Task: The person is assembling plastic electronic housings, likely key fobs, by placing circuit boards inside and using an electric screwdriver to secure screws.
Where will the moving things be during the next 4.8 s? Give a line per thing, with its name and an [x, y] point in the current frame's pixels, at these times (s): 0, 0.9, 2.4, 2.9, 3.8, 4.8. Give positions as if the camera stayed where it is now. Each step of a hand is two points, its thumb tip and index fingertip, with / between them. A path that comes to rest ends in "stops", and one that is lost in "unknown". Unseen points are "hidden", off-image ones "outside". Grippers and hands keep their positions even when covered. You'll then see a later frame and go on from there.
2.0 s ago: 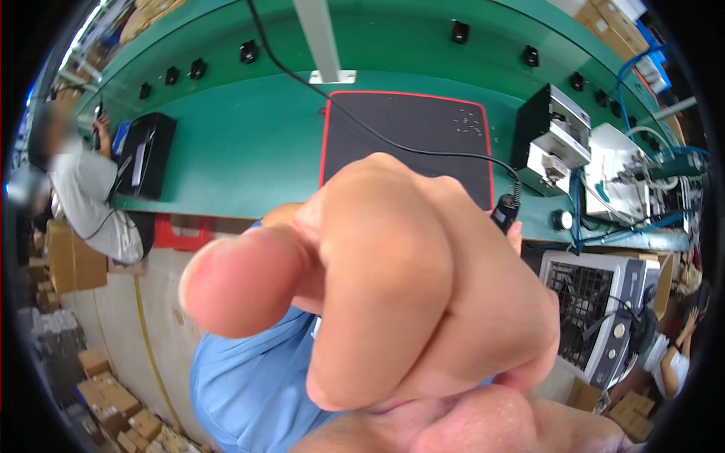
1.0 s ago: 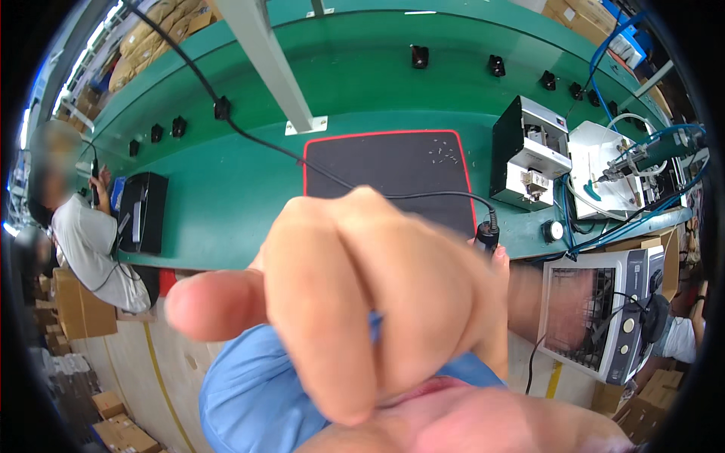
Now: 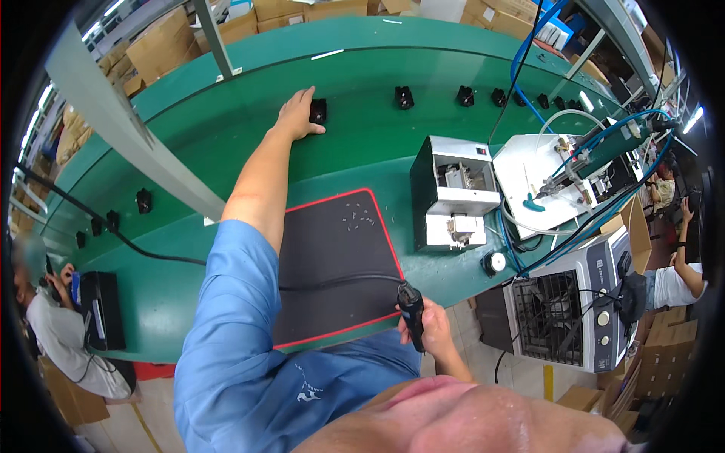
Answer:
black corded electric screwdriver: [412, 315] [417, 308] [552, 204] [542, 192] [536, 189] [495, 250]
black plastic electronic housing: [318, 111] [392, 233] [356, 276] stops
left hand: [320, 131]/[312, 86] [403, 277]/[420, 190] [363, 300]/[365, 258] stops
right hand: [432, 311]/[400, 306] [436, 299]/[405, 297] [602, 203]/[560, 162] [583, 196]/[545, 154] [576, 201]/[530, 154] [562, 290]/[489, 200]

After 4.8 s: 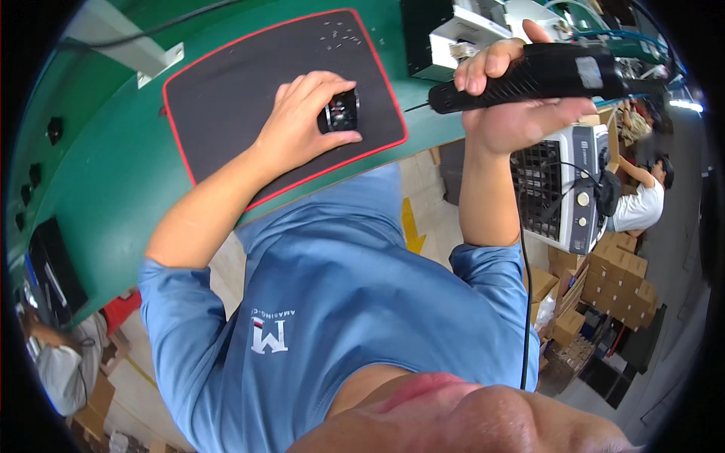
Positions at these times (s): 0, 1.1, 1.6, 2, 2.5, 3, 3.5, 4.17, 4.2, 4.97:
black corded electric screwdriver: [532, 77] [457, 68] [566, 50] [555, 47] [525, 67] [445, 52] [431, 58] [431, 128] [428, 129] [425, 137]
black plastic electronic housing: [341, 111] [340, 110] [338, 110] [339, 109] [339, 111] [341, 113] [338, 115] [244, 6] outside [166, 2]
left hand: [348, 140]/[352, 85] [353, 140]/[354, 88] [345, 138]/[345, 87] [349, 138]/[346, 87] [349, 138]/[349, 85] [355, 140]/[354, 87] [354, 141]/[352, 93] [258, 28]/outside [242, 13]/outside unknown
right hand: [596, 139]/[534, 25] [531, 118]/[423, 23] [609, 71]/[568, 20] [600, 66]/[554, 17] [595, 124]/[516, 9] [522, 105]/[410, 1] [501, 101]/[376, 29] [469, 106]/[404, 103] [458, 111]/[398, 113] [450, 133]/[393, 129]

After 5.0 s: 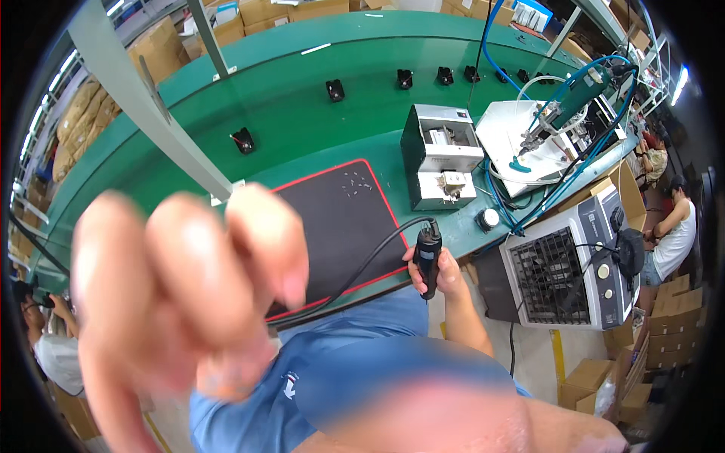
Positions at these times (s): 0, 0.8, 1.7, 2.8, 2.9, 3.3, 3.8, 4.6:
black corded electric screwdriver: [428, 259] [427, 260] hidden [423, 264] [424, 264] [423, 261] [423, 255] [513, 125]
black plastic electronic housing: [334, 91] [334, 91] [334, 91] [334, 91] [327, 76] [346, 90] [318, 238] [339, 249]
left hand: [276, 355]/outside outside unknown

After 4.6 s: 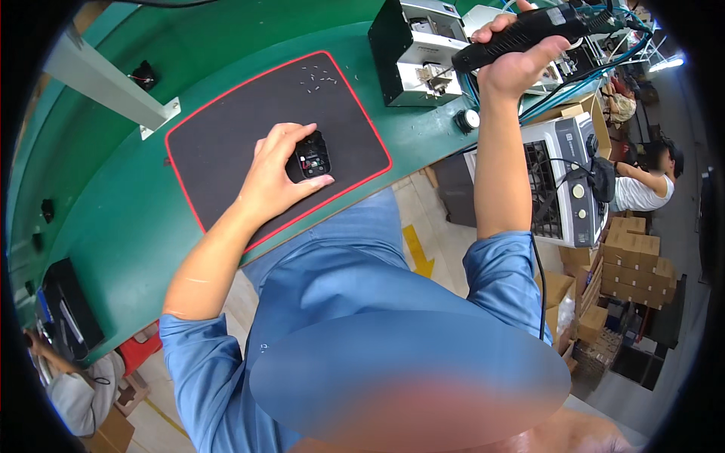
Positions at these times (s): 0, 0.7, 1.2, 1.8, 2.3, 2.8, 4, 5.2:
black corded electric screwdriver: [521, 36] [517, 44] [485, 87] [409, 104] [373, 99] [350, 100] [430, 87] [515, 47]
black plastic electronic housing: [310, 156] [316, 155] [314, 162] [311, 166] [327, 172] [365, 195] [388, 194] [314, 159]
left hand: [327, 184]/[316, 127] [325, 185]/[317, 128] [332, 186]/[324, 129] [335, 186]/[325, 135] [317, 181]/[306, 136] [302, 175]/[297, 135] [304, 168]/[302, 122] [323, 191]/[318, 133]
right hand: [570, 48]/[519, 6] [563, 50]/[510, 15] [559, 119]/[471, 33] [502, 136]/[372, 53] [411, 125]/[334, 102] [384, 115]/[318, 109] [473, 95]/[392, 64] [562, 57]/[504, 16]

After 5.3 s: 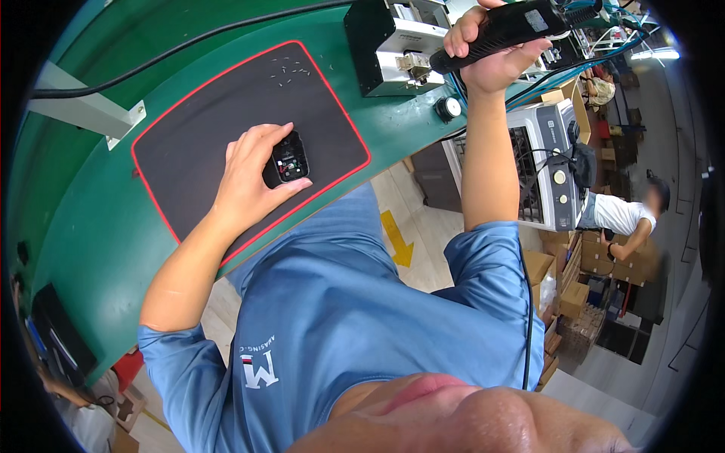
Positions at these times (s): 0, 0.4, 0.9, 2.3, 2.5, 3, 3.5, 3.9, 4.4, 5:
black corded electric screwdriver: [498, 33] [501, 28] [491, 47] [365, 93] [367, 94] [367, 97] [362, 107] [461, 89] [396, 143] [388, 146]
black plastic electronic housing: [289, 158] [289, 159] [289, 160] [289, 166] [290, 165] [290, 165] [290, 166] [284, 158] [161, 39] [125, 65]
right hand: [553, 48]/[486, 3] [548, 34]/[498, 2] [557, 72]/[480, 11] [473, 116]/[321, 44] [474, 117]/[322, 43] [469, 117]/[322, 53] [451, 134]/[308, 81] [529, 98]/[436, 36] [422, 121]/[368, 131] [412, 137]/[357, 140]

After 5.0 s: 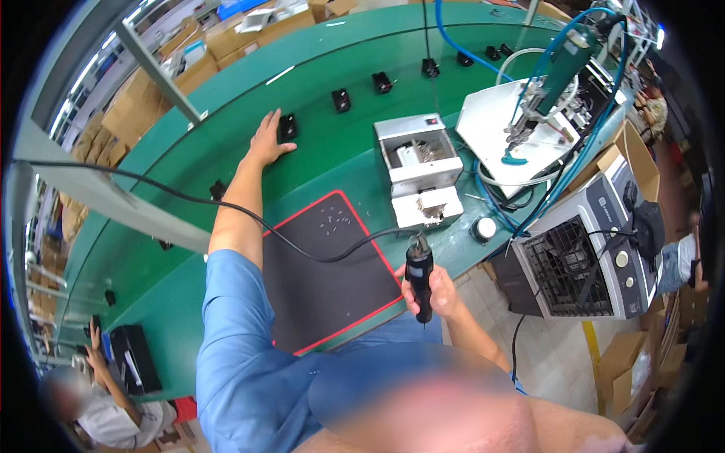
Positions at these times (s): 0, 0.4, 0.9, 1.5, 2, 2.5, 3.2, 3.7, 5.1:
black corded electric screwdriver: [420, 277] [422, 280] [455, 239] [492, 146] [466, 194] [381, 252] [380, 257] [499, 140] [361, 240]
black plastic electronic housing: [288, 127] [289, 147] [328, 281] [336, 289] stops
left hand: [292, 149]/[279, 111] [301, 162]/[285, 131] [344, 298]/[330, 254] [356, 307]/[344, 260] [359, 307]/[345, 260] [362, 308]/[348, 264] stops
right hand: [437, 269]/[397, 273] [439, 273]/[399, 273] [496, 234]/[435, 212] [528, 136]/[477, 108] [531, 196]/[439, 149] [465, 263]/[344, 220] [465, 264]/[349, 228] [548, 133]/[487, 100] [405, 248]/[333, 209]

